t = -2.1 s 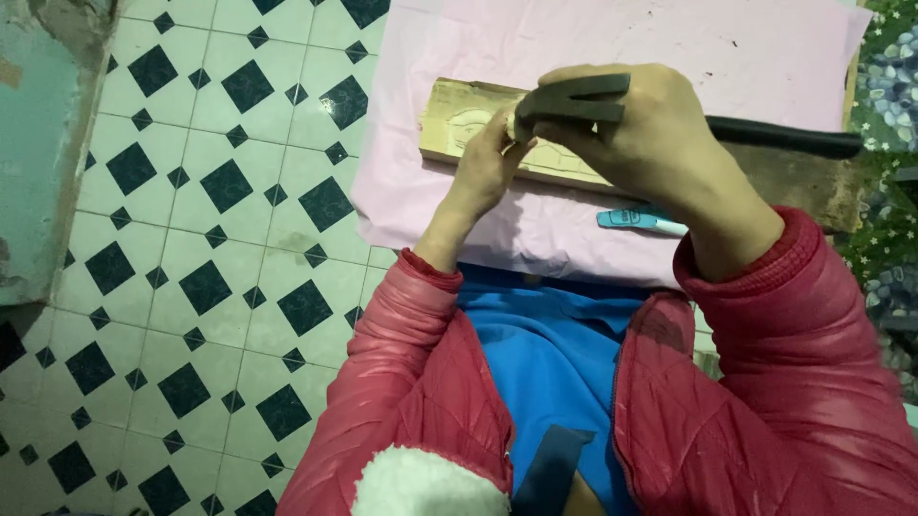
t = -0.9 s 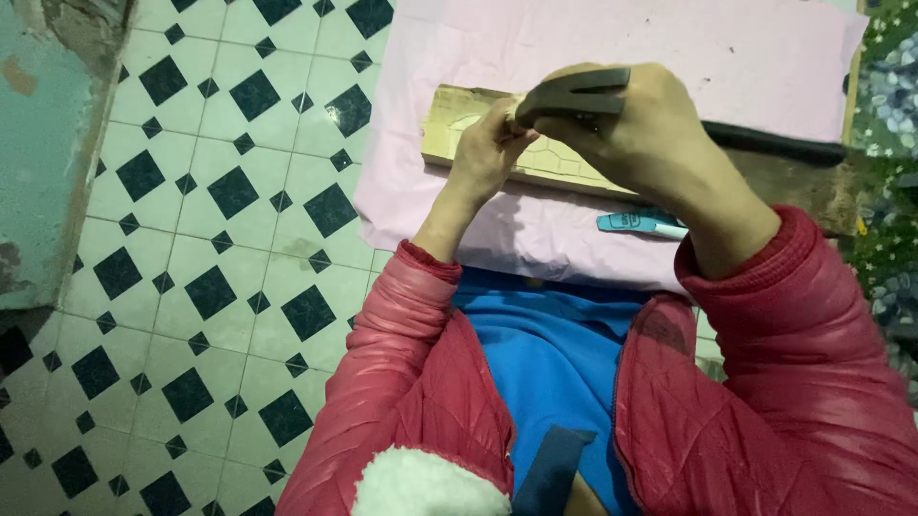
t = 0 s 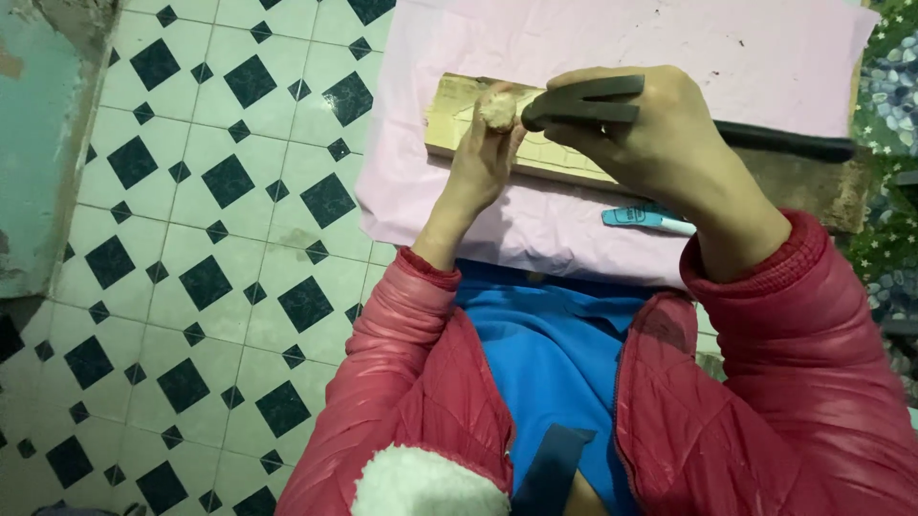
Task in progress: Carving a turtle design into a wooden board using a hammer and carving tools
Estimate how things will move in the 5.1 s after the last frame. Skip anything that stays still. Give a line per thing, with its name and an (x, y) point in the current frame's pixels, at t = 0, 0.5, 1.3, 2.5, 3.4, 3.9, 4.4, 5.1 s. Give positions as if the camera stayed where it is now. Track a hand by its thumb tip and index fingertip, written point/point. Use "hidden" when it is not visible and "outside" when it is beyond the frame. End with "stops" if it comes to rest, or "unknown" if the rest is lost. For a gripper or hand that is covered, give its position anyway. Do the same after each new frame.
claw hammer with black handle: (588, 103) (587, 109) (576, 95) (574, 110) (593, 90) (554, 104) (601, 104) (588, 97)
wooden-handled carving chisel: (498, 113) (513, 120) (508, 127) (505, 101) (502, 103) (501, 135) (484, 115) (495, 116)
left hand: (521, 126)/(509, 89) (539, 139)/(517, 123) (538, 128)/(521, 104) (530, 126)/(510, 124) (530, 129)/(513, 133) (530, 137)/(518, 144) (511, 125)/(505, 112) (528, 127)/(497, 116)
right hand: (543, 128)/(535, 106) (540, 135)/(541, 97) (535, 122)/(533, 93) (542, 133)/(540, 90) (550, 114)/(544, 94) (530, 122)/(518, 97) (550, 127)/(556, 87) (545, 124)/(541, 91)

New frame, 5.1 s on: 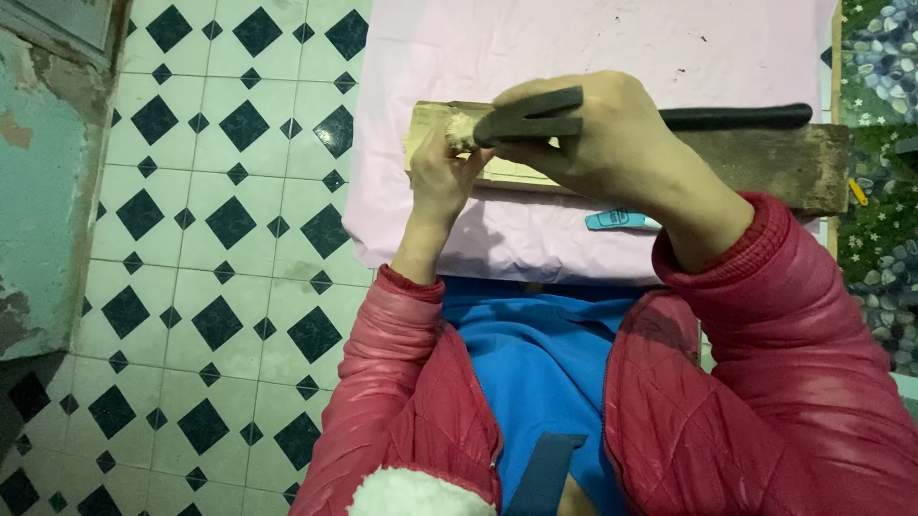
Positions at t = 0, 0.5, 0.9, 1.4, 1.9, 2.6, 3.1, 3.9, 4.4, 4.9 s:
claw hammer with black handle: (534, 116) (507, 91) (538, 109) (497, 104) (484, 113) (478, 132) (535, 148) (545, 134) (505, 101) (528, 101)
wooden-handled carving chisel: (462, 138) (461, 129) (448, 136) (451, 144) (458, 155) (449, 161) (442, 165) (421, 148) (449, 145) (453, 140)
left hand: (494, 145)/(465, 138) (497, 131)/(470, 133) (474, 141)/(466, 130) (476, 149)/(470, 132) (480, 151)/(470, 151) (473, 155)/(476, 122) (468, 166)/(463, 165) (462, 155)/(440, 175) (475, 151)/(465, 127) (485, 147)/(474, 129)
right hand: (497, 146)/(490, 115) (475, 122)/(471, 120) (499, 134)/(494, 126) (458, 134)/(454, 109) (446, 134)/(442, 111) (457, 162)/(456, 130) (496, 175)/(489, 156) (511, 163)/(509, 125) (461, 138)/(457, 96) (487, 130)/(479, 116)

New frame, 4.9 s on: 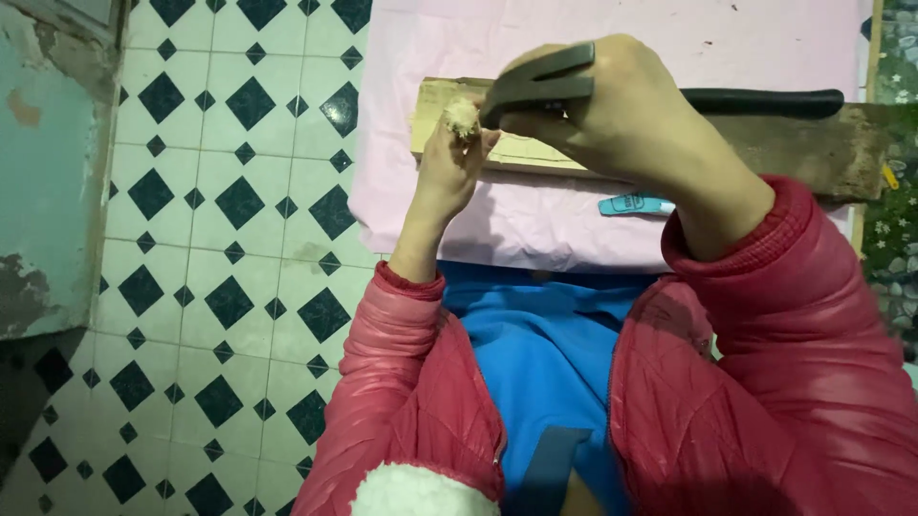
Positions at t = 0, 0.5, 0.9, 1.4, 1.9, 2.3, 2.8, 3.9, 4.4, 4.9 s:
claw hammer with black handle: (542, 83) (556, 90) (540, 82) (543, 85) (543, 84) (534, 99) (527, 74) (514, 41) (505, 46) (547, 116)
wooden-handled carving chisel: (462, 122) (488, 112) (483, 128) (489, 122) (482, 105) (457, 100) (476, 100) (455, 95) (465, 108) (450, 99)
left hand: (496, 130)/(484, 110) (523, 127)/(495, 134) (517, 131)/(491, 135) (518, 134)/(510, 89) (514, 126)/(497, 124) (485, 119)/(472, 98) (506, 110)/(495, 112) (486, 114)/(473, 107) (495, 113)/(484, 105) (481, 117)/(463, 112)
right hand: (497, 116)/(488, 99) (514, 124)/(504, 93) (500, 113)/(489, 78) (507, 115)/(501, 108) (508, 118)/(501, 89) (502, 129)/(495, 103) (488, 108)/(482, 82) (477, 78)/(476, 71) (471, 87)/(474, 85) (514, 146)/(547, 134)

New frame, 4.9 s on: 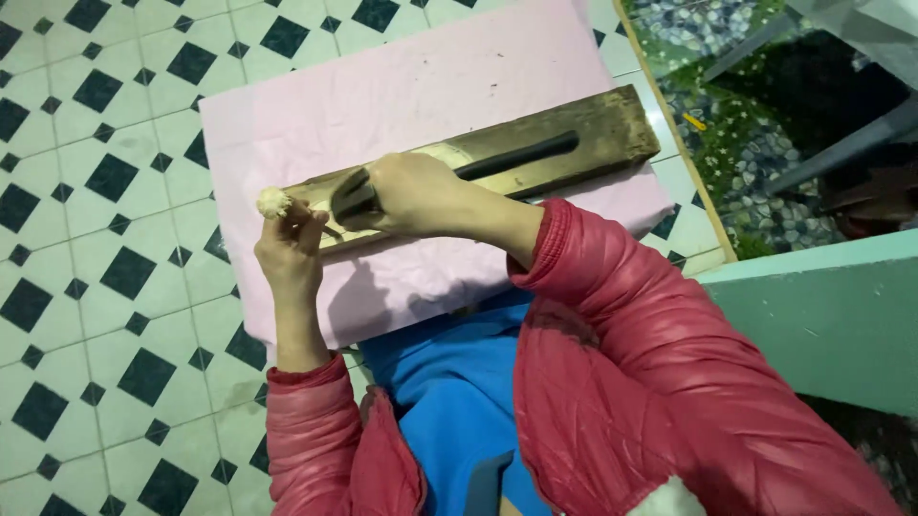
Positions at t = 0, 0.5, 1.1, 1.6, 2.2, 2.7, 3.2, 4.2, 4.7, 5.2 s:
claw hammer with black handle: (359, 198) (307, 169) (247, 178) (288, 182) (263, 189) (411, 151) (585, 207) (535, 191) (490, 153) (470, 172)
wooden-handled carving chisel: (288, 211) (286, 221) (286, 226) (263, 222) (284, 231) (260, 236) (380, 225) (410, 221) (421, 211) (444, 220)
left hand: (323, 214)/(305, 216) (321, 228)/(305, 216) (316, 222)/(303, 235) (298, 227)/(283, 225) (309, 224)/(299, 221) (296, 233)/(282, 224) (412, 222)/(405, 205) (433, 216)/(434, 218) (439, 212)/(442, 214) (445, 217)/(452, 215)
right hand: (340, 232)/(367, 210) (287, 216)/(272, 203) (230, 213)/(246, 215) (270, 215)/(270, 211) (250, 225)/(243, 216) (383, 180)/(375, 165) (568, 219)/(567, 215) (515, 211)/(509, 187) (463, 187)/(445, 143) (449, 212)/(426, 164)

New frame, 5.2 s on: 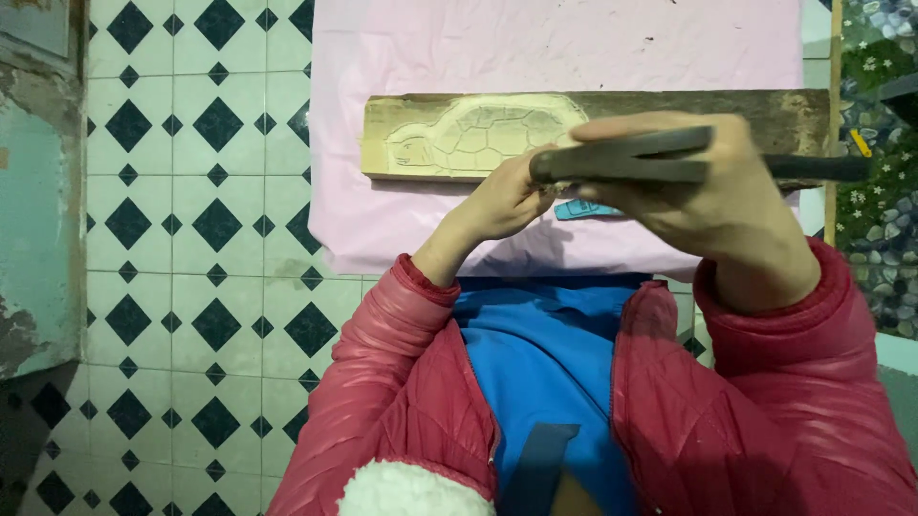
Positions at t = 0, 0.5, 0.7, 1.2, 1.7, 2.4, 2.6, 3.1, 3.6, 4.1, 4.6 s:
claw hammer with black handle: (631, 158) (673, 144) (691, 153) (688, 167) (672, 174) (655, 177) (652, 185) (663, 183) (674, 187) (676, 191) (758, 209)
wooden-handled carving chisel: (554, 185) (530, 141) (540, 150) (551, 158) (562, 166) (561, 167) (564, 163) (564, 166) (569, 161) (567, 165) (630, 229)
left hand: (556, 182)/(564, 182) (537, 178)/(557, 153) (572, 162)/(560, 162) (580, 175)/(560, 169) (592, 191)/(575, 171) (598, 182)/(567, 176) (603, 185)/(573, 174) (602, 185)/(587, 168) (611, 186)/(583, 170) (610, 195)/(595, 172) (648, 236)/(639, 225)
right hand: (583, 194)/(581, 130) (619, 178)/(620, 124) (638, 182)/(643, 130) (634, 196)/(640, 139) (619, 202)/(629, 146) (601, 198)/(618, 143) (603, 207)/(616, 154) (600, 194)/(622, 144) (620, 210)/(639, 154) (615, 197)/(632, 151) (748, 215)/(734, 196)

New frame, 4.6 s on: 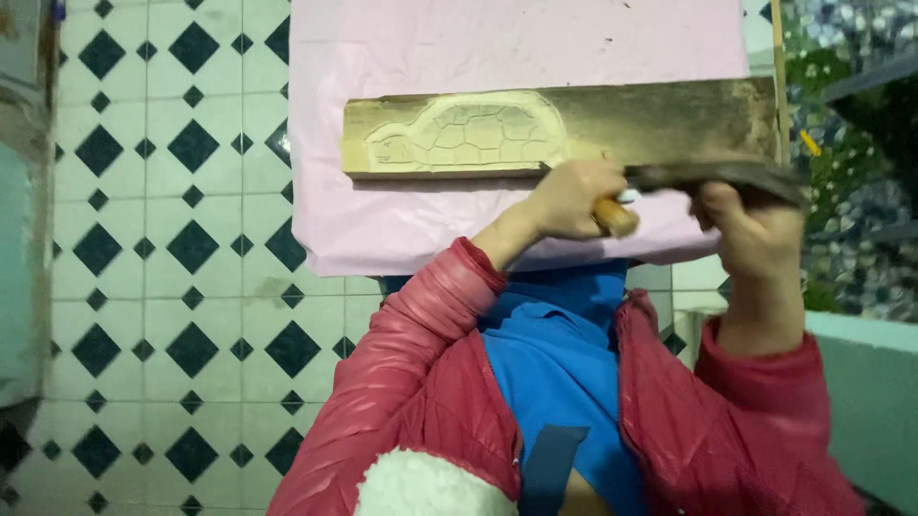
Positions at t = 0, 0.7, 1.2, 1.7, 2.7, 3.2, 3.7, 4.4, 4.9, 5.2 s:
claw hammer with black handle: (720, 178) (727, 203) (767, 107) (702, 93) (714, 158) (712, 132) (676, 140) (745, 164) (768, 152) (758, 152)
wooden-handled carving chisel: (605, 211) (583, 117) (592, 112) (593, 125) (572, 136) (576, 139) (554, 127) (579, 79) (571, 76) (529, 81)
left hand: (623, 216)/(613, 206) (590, 137)/(599, 100) (595, 139)/(608, 101) (600, 150)/(618, 129) (553, 108)/(568, 146) (558, 100)/(592, 128) (522, 101)/(560, 144) (588, 98)/(585, 57) (593, 85)/(570, 44) (551, 75)/(539, 47)
right hand: (711, 182)/(698, 168) (723, 212)/(702, 191) (757, 135)/(733, 95) (671, 96)/(671, 141) (698, 172)/(675, 147) (687, 151)/(687, 113) (629, 150)/(645, 156) (719, 166)/(712, 148) (749, 157)/(743, 133) (733, 157)/(725, 134)

